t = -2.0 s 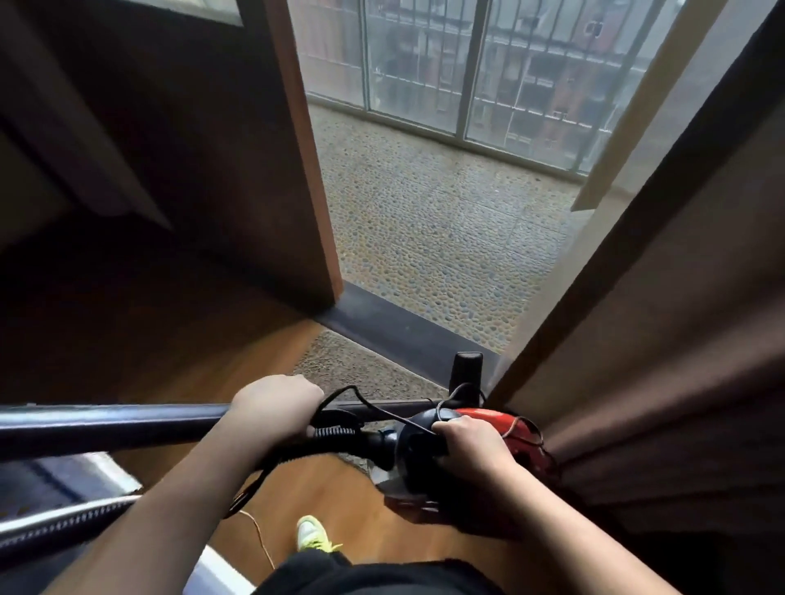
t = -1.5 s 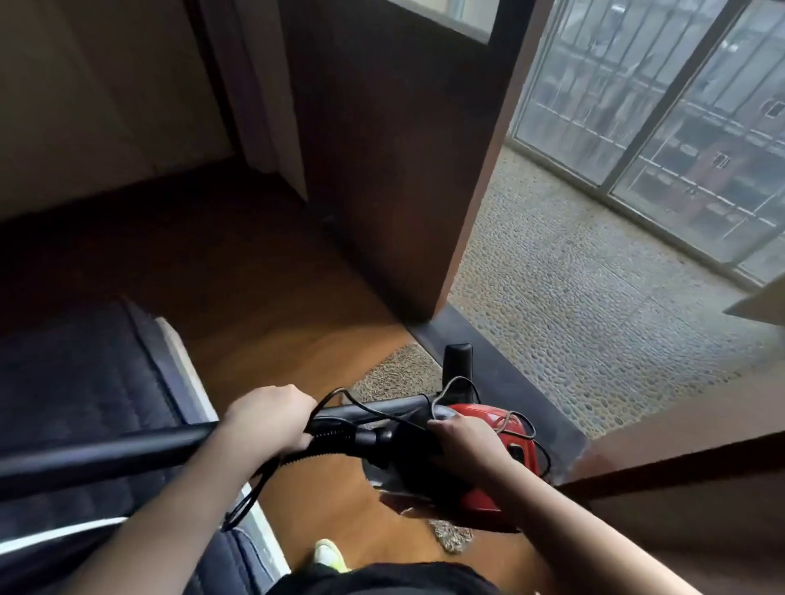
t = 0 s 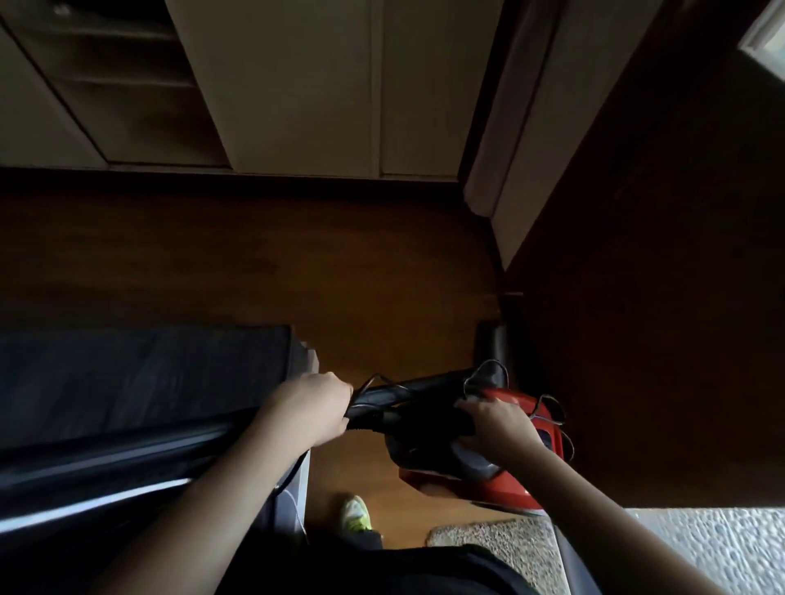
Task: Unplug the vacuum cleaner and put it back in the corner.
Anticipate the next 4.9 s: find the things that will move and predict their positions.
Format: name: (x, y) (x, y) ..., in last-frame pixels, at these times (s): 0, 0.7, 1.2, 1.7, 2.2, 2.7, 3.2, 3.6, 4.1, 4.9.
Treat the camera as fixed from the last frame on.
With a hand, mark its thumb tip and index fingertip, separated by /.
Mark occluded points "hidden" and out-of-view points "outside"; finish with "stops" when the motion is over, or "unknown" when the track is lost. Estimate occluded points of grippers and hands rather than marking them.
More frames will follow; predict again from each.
red and black vacuum cleaner with hose: (472, 451) (461, 276) (413, 193) (347, 125) (287, 89) (178, 99) (79, 98) outside outside outside
left hand: (345, 408)/(343, 398) (369, 242)/(365, 241) (334, 182)/(331, 183) (278, 118)/(270, 127) (229, 90)/(222, 99) (120, 111)/(114, 116) (12, 113)/(10, 123) outside outside outside
right hand: (452, 435)/(451, 404) (450, 272)/(445, 261) (402, 192)/(398, 190) (334, 130)/(332, 128) (274, 98)/(274, 99) (169, 109)/(165, 110) (65, 107)/(64, 108) outside outside outside

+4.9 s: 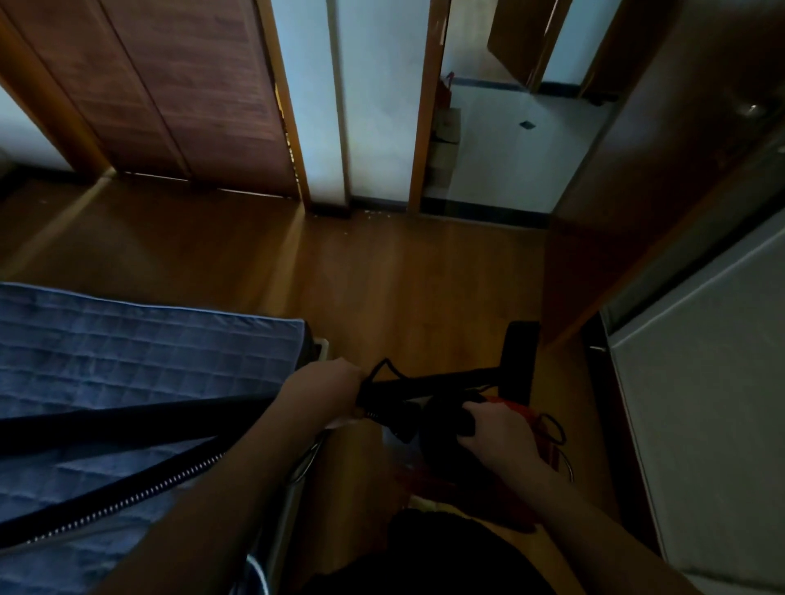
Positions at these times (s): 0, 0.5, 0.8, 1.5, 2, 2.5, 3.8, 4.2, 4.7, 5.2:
red and black vacuum cleaner with hose: (469, 459) (439, 305) (402, 239) (367, 143) (302, 117) (202, 98) outside outside outside outside
left hand: (360, 405)/(357, 396) (352, 278)/(347, 279) (324, 216)/(324, 219) (305, 139)/(298, 139) (246, 117)/(239, 120) (141, 101)/(137, 106) outside outside outside outside
right hand: (454, 427)/(457, 418) (425, 289)/(430, 287) (398, 231)/(400, 228) (356, 141)/(362, 139) (294, 119)/(293, 121) (198, 101)/(198, 103) outside outside outside outside

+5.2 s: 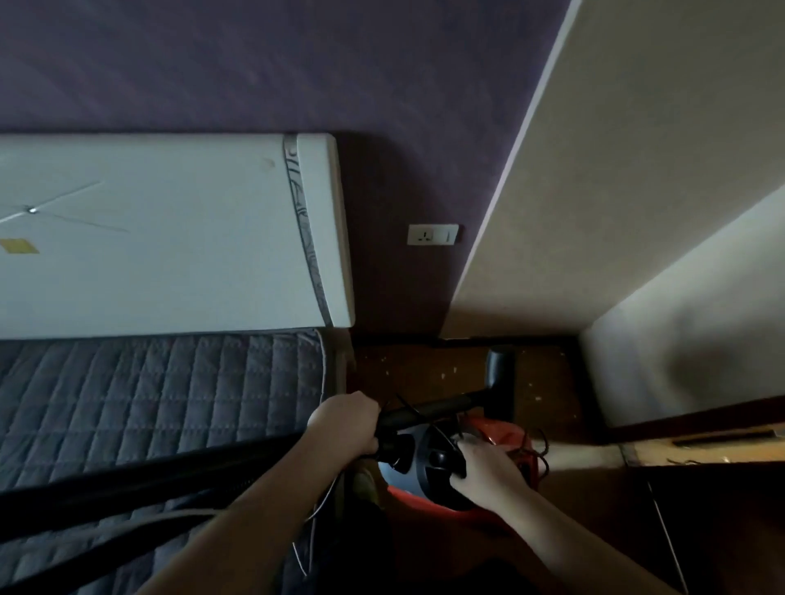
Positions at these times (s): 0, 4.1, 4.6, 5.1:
red and black vacuum cleaner with hose: (454, 469) (452, 435) (447, 417) (439, 393)
left hand: (371, 440)/(367, 427) (428, 360)/(425, 353) unknown
right hand: (449, 470)/(446, 448) (449, 437)/(450, 430) (419, 309)/(423, 278) (436, 277)/(448, 269)

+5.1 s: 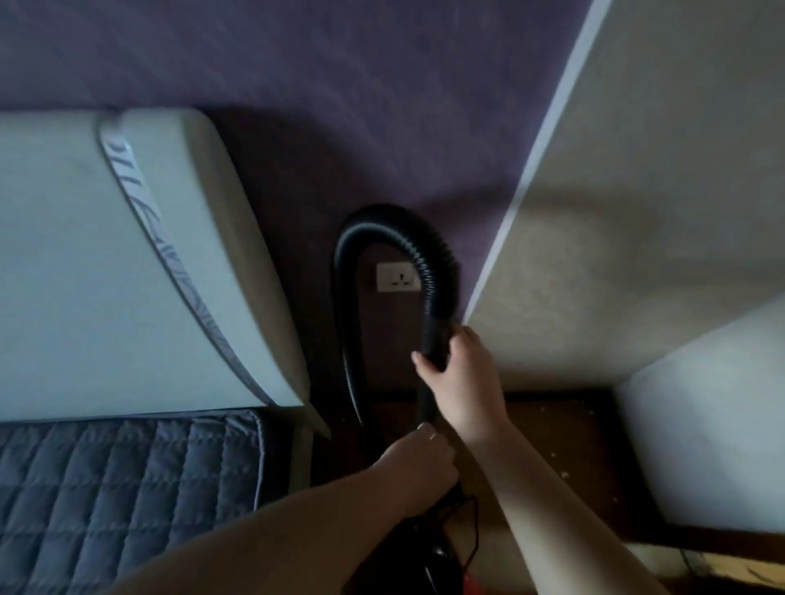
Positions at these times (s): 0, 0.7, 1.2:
red and black vacuum cleaner with hose: (423, 564) outside outside
left hand: (436, 469)/(440, 456) (343, 352)/(360, 349) (296, 369)/(313, 350)
right hand: (415, 351)/(434, 334) (453, 324)/(450, 332) (411, 291)/(419, 298)

